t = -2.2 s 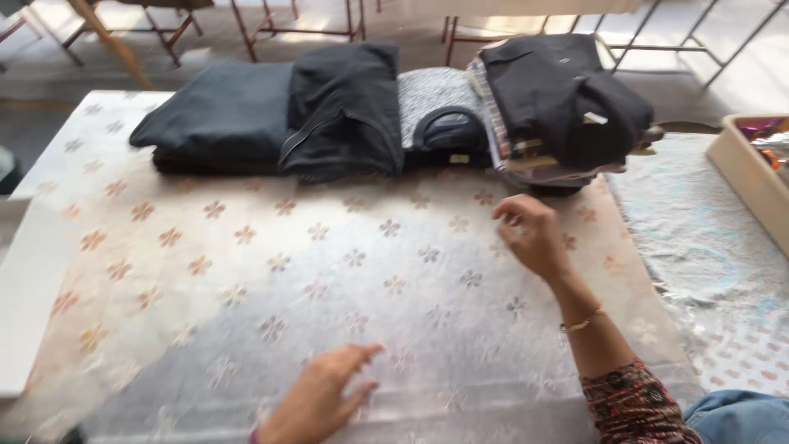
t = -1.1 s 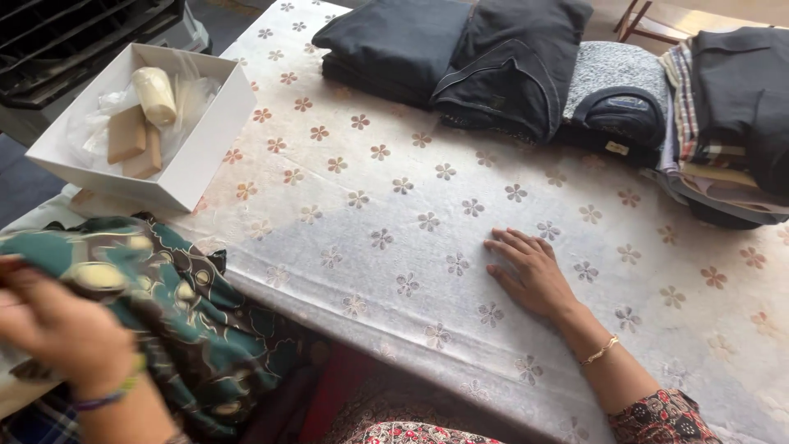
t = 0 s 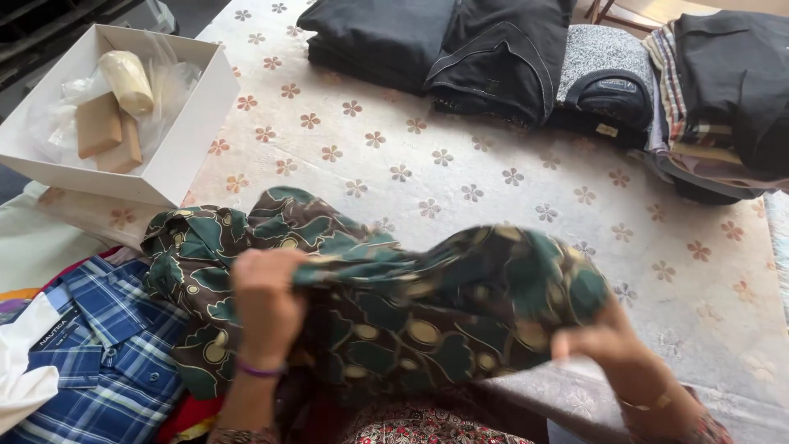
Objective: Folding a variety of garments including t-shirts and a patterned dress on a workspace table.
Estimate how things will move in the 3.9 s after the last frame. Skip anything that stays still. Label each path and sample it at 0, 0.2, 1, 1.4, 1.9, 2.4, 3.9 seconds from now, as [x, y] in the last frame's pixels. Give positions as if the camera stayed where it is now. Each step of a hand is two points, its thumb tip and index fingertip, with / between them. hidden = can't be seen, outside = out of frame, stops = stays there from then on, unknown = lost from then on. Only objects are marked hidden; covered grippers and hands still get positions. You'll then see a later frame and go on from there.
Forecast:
green and brown leaf-patterned dress: [388, 308] [405, 313] [515, 270] [519, 278] [518, 258] [534, 243] [524, 263]
left hand: [301, 270]/[302, 254] [197, 197]/[194, 213] [306, 123]/[310, 114] [294, 90]/[298, 91] [313, 81]/[314, 83] [318, 101]/[300, 61] [393, 321]/[423, 297]
right hand: [551, 335]/[539, 264] [605, 307]/[603, 280] [755, 241]/[785, 220] [639, 218]/[658, 189] [638, 199]/[655, 179] [679, 212]/[701, 200] [458, 363]/[458, 324]

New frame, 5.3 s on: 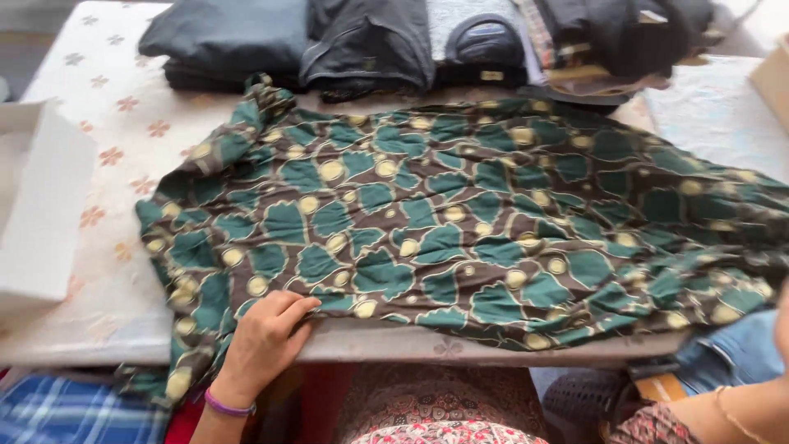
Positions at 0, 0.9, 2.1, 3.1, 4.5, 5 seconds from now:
green and brown leaf-patterned dress: [456, 222] [444, 228] [442, 228] [437, 227] [452, 245] [456, 249]
left hand: [309, 324]/[315, 301] [178, 138]/[121, 105] [279, 121]/[288, 117] [198, 150]/[178, 120] [169, 178]/[161, 202] [169, 184]/[176, 166]
right hand: [714, 261]/[731, 224] [442, 220]/[435, 192] [446, 215]/[435, 192] [433, 148]/[433, 121] [516, 222]/[503, 199] [545, 205]/[533, 193]

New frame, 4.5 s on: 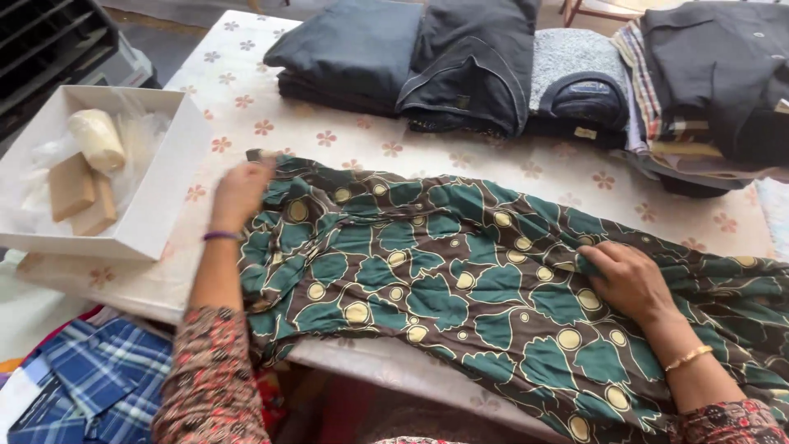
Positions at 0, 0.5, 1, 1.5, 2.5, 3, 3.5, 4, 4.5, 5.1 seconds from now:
green and brown leaf-patterned dress: [518, 284] [520, 288] [522, 299] [515, 304] [499, 240] [518, 250] [524, 258] [522, 252] [508, 250] [514, 256]
left hand: [274, 162]/[262, 179] [271, 165]/[279, 150] [266, 159]/[270, 155] [251, 155]/[259, 154] [271, 179]/[267, 178] [253, 216]/[260, 222] [323, 172]/[341, 155] [267, 147]/[269, 142] [279, 137]/[276, 136] [350, 151]/[341, 140]
right hand: [592, 276]/[583, 249] [631, 267]/[620, 251] outside [668, 266]/[679, 241] [546, 223]/[546, 198] [432, 231]/[426, 211] [428, 201]/[429, 197] [456, 208]/[450, 195] [473, 196]/[489, 152] [505, 175]/[513, 161]

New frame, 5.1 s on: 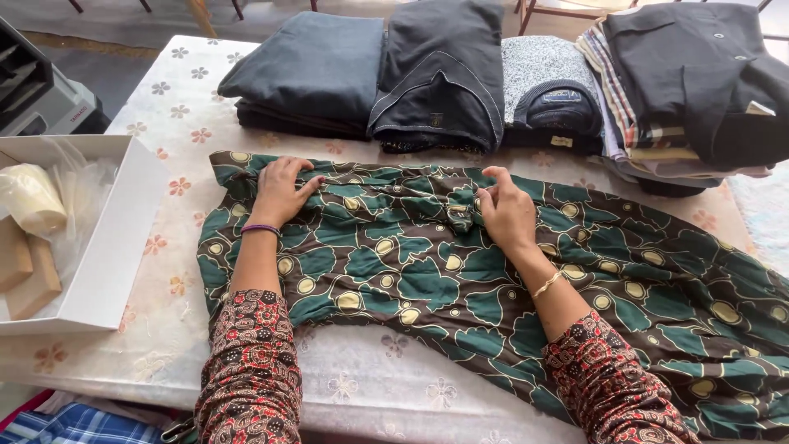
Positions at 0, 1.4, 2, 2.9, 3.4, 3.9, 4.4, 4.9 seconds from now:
green and brown leaf-patterned dress: [499, 271] [500, 266] [500, 266] [495, 267] [493, 268] [500, 265] [504, 257] [493, 247]
left hand: [320, 179]/[309, 168] [226, 171]/[197, 159] [305, 218]/[306, 191] [264, 163]/[266, 161] [349, 187]/[308, 149] [332, 202]/[285, 152] [335, 202]/[294, 148] [249, 303]/[256, 286]
right hand: [482, 190]/[488, 176] [452, 209]/[445, 196] [452, 210]/[446, 196] [453, 205]/[452, 190] [432, 225]/[432, 191] [425, 238]/[441, 188] [379, 287]/[373, 279] [372, 239]/[374, 228]

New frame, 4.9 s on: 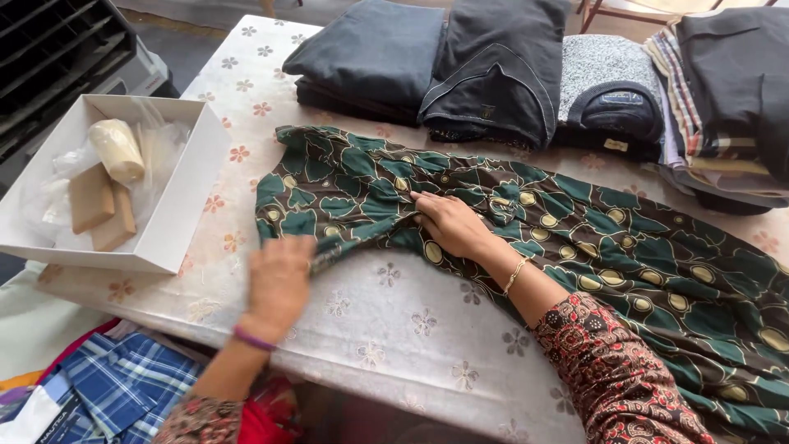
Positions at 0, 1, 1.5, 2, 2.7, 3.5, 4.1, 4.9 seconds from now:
green and brown leaf-patterned dress: [536, 241] [542, 236] [533, 237] [534, 239] [548, 258] [558, 244] [555, 232] [532, 237]
left hand: [298, 264]/[306, 248] [299, 193]/[282, 196] [238, 168]/[235, 179] [264, 166]/[263, 161] [386, 213]/[382, 208] [382, 198]/[379, 194] [393, 189]/[387, 184] [312, 240]/[318, 197]
right hand: [417, 219]/[419, 210] [421, 213]/[417, 201] [413, 222]/[416, 220] [414, 227]/[418, 217] [444, 251]/[428, 220] [747, 388]/[726, 363] outside [527, 306]/[511, 258]

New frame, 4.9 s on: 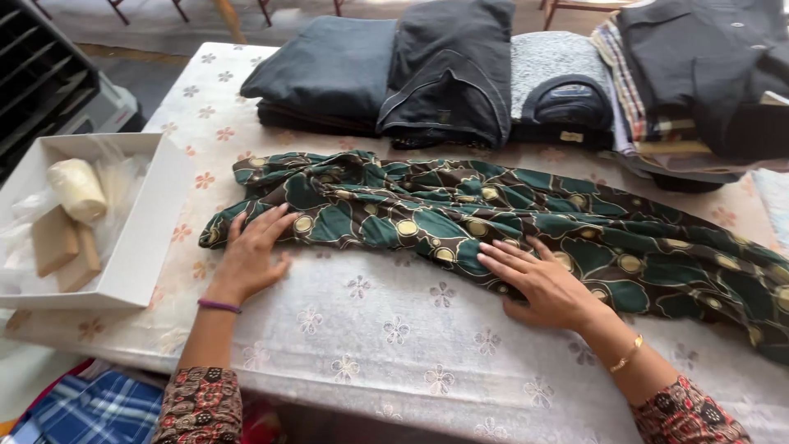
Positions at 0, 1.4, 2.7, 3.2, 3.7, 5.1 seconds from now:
green and brown leaf-patterned dress: [499, 228] [486, 229] [498, 238] [494, 235] [498, 235] [527, 234]
left hand: [289, 253]/[291, 210] [276, 186]/[274, 176] [279, 213]/[278, 199] [334, 199]/[324, 172] [358, 248]/[339, 182] [354, 245]/[339, 184]
right hand: [501, 295]/[481, 250] [397, 208]/[399, 194] [465, 227]/[454, 228] [412, 241]/[407, 218] [434, 215]/[437, 188] [671, 301]/[644, 268]

